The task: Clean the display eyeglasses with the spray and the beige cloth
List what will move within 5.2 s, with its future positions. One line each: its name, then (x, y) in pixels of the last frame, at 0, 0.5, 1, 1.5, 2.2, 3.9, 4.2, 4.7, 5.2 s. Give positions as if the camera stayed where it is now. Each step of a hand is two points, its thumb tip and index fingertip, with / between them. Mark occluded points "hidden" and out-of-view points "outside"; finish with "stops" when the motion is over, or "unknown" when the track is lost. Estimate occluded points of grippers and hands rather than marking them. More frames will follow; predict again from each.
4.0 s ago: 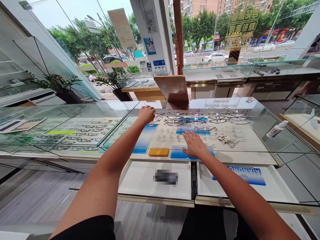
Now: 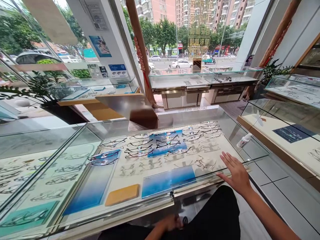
small white spray bottle: (244, 141) (244, 141) (244, 141) (244, 141) (244, 141) (235, 131) (175, 129) (156, 132) (154, 131)
thin metal-framed eyeglasses: (174, 150) (174, 150) (174, 150) (174, 150) hidden (175, 141) (168, 139) (163, 133) (159, 127)
left hand: (185, 229)/(178, 227) (176, 208)/(172, 215) (177, 205)/(174, 208) (185, 228)/(180, 229) (182, 175)/(178, 178) (175, 140)/(172, 142) (166, 138)/(165, 141) (157, 132)/(161, 135) (156, 126)/(159, 128)
right hand: (218, 171)/(221, 155) (217, 168)/(220, 153) (232, 195)/(236, 202) (236, 219)/(248, 225) (241, 189)/(251, 199) (229, 129)/(231, 131) (171, 132)/(174, 128) (166, 139)/(163, 130) (160, 127)/(163, 128)

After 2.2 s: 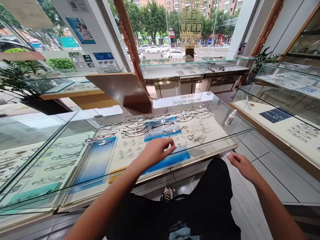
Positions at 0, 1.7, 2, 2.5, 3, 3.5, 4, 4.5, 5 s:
small white spray bottle: (230, 118) (223, 108) (167, 109) (148, 111) (146, 110) (144, 109) (143, 108) (147, 109) (141, 108)
thin metal-framed eyeglasses: hidden (167, 118) (160, 115) (156, 111) (151, 105) (154, 109) stops
left hand: (176, 147)/(172, 150) (167, 115)/(165, 120) (158, 112)/(158, 118) (150, 107)/(154, 113) (148, 101)/(152, 107) (154, 109)/(154, 114) (152, 108)/(151, 114) (157, 110)/(156, 115) (151, 107)/(151, 113)
right hand: (226, 155)/(235, 163) (217, 106)/(219, 110) (164, 110)/(166, 108) (159, 118)/(156, 110) (152, 104)/(155, 107) (155, 108)/(158, 112) (163, 103)/(164, 105) (159, 108)/(165, 98) (167, 109)/(163, 100)

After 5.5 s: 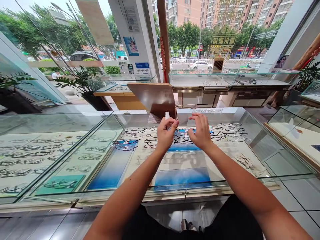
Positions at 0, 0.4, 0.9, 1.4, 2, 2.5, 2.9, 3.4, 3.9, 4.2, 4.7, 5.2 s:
small white spray bottle: (167, 120) (173, 121) (174, 119) (175, 120) (172, 123) (173, 126) (171, 125) (176, 128) (126, 128) (100, 157) (97, 159) (97, 159)
thin metal-framed eyeglasses: (180, 122) (182, 122) (188, 120) (194, 118) (189, 123) (186, 126) (186, 126) (190, 124) (197, 120) (202, 117) (258, 144) (295, 169)
left hand: (179, 120)/(177, 125) (184, 125)/(182, 128) (181, 123)/(184, 121) (181, 122)/(177, 112) (167, 112)/(176, 121) (175, 119)/(176, 126) (175, 119)/(176, 126) (183, 126)/(180, 131) (137, 132)/(135, 128) (109, 155)/(105, 153) (105, 157)/(80, 156) (220, 155)/(218, 157)
right hand: (191, 128)/(188, 121) (179, 133)/(177, 125) (184, 126)/(182, 124) (189, 120)/(185, 121) (187, 122)/(183, 127) (183, 128)/(180, 134) (184, 127)/(180, 133) (189, 121)/(184, 128) (195, 117)/(188, 121) (198, 115)/(191, 120) (262, 147)/(251, 147) (300, 170)/(287, 168)

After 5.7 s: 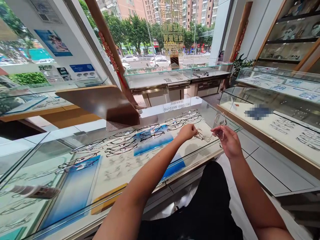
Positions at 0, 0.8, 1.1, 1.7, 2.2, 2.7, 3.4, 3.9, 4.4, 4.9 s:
thin metal-framed eyeglasses: (219, 126) (150, 89) (139, 77) (137, 82) (140, 81) (143, 87) (143, 88) (143, 88) (128, 89) (129, 85)
beige cleaning cloth: (202, 135) (128, 97) (114, 101) (139, 114) (134, 108) (128, 113) (129, 112) (125, 119) (122, 118) (119, 113)
left hand: (196, 131)/(195, 132) (120, 82)/(118, 82) (111, 88)/(112, 80) (141, 103)/(140, 101) (131, 93)/(132, 95) (127, 93)/(129, 95) (126, 96)/(124, 96) (124, 101)/(118, 102) (126, 94)/(121, 98) (117, 86)/(113, 94)
right hand: (221, 127)/(215, 129) (151, 81)/(147, 90) (136, 65)/(134, 76) (135, 71)/(133, 83) (137, 70)/(136, 82) (134, 74)/(135, 85) (136, 75)/(135, 84) (133, 76)/(133, 86) (123, 83)/(123, 92) (124, 84)/(124, 91)

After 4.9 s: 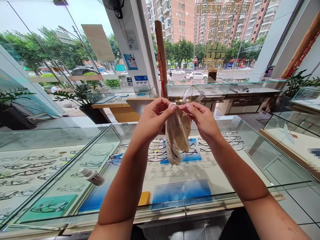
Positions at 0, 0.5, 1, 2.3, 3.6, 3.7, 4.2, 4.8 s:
thin metal-framed eyeglasses: (187, 105) (194, 99) (192, 99) (189, 99) (189, 100) (190, 100) (184, 108) (181, 111)
beige cleaning cloth: (177, 133) (189, 129) (193, 132) (184, 127) (179, 131) (184, 132) (175, 127) (182, 119)
left hand: (181, 106)/(171, 110) (190, 107)/(181, 108) (197, 113)/(193, 116) (191, 109)/(191, 108) (185, 105)/(186, 112) (185, 104)/(185, 116) (166, 95)/(176, 105) (183, 110)/(181, 104)
right hand: (185, 104)/(181, 109) (191, 100)/(185, 104) (192, 100)/(184, 104) (189, 103)/(189, 107) (186, 104)/(183, 104) (188, 104)/(184, 103) (185, 113)/(184, 117) (183, 114)/(184, 116)

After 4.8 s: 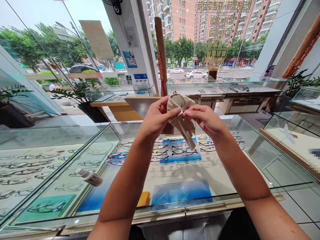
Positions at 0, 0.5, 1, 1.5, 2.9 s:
thin metal-framed eyeglasses: (182, 111) (182, 116) (187, 114) (187, 117) (191, 114)
beige cleaning cloth: (182, 119) (179, 126) (185, 122) (182, 125) (164, 115)
left hand: (184, 110)/(181, 103) (178, 98)/(176, 110) (188, 110)/(181, 104) (177, 101)/(179, 105) (190, 121)/(177, 90)
right hand: (184, 113)/(185, 115) (180, 122)/(179, 123) (186, 116)/(184, 117) (187, 116)/(185, 120) (195, 111)/(195, 118)

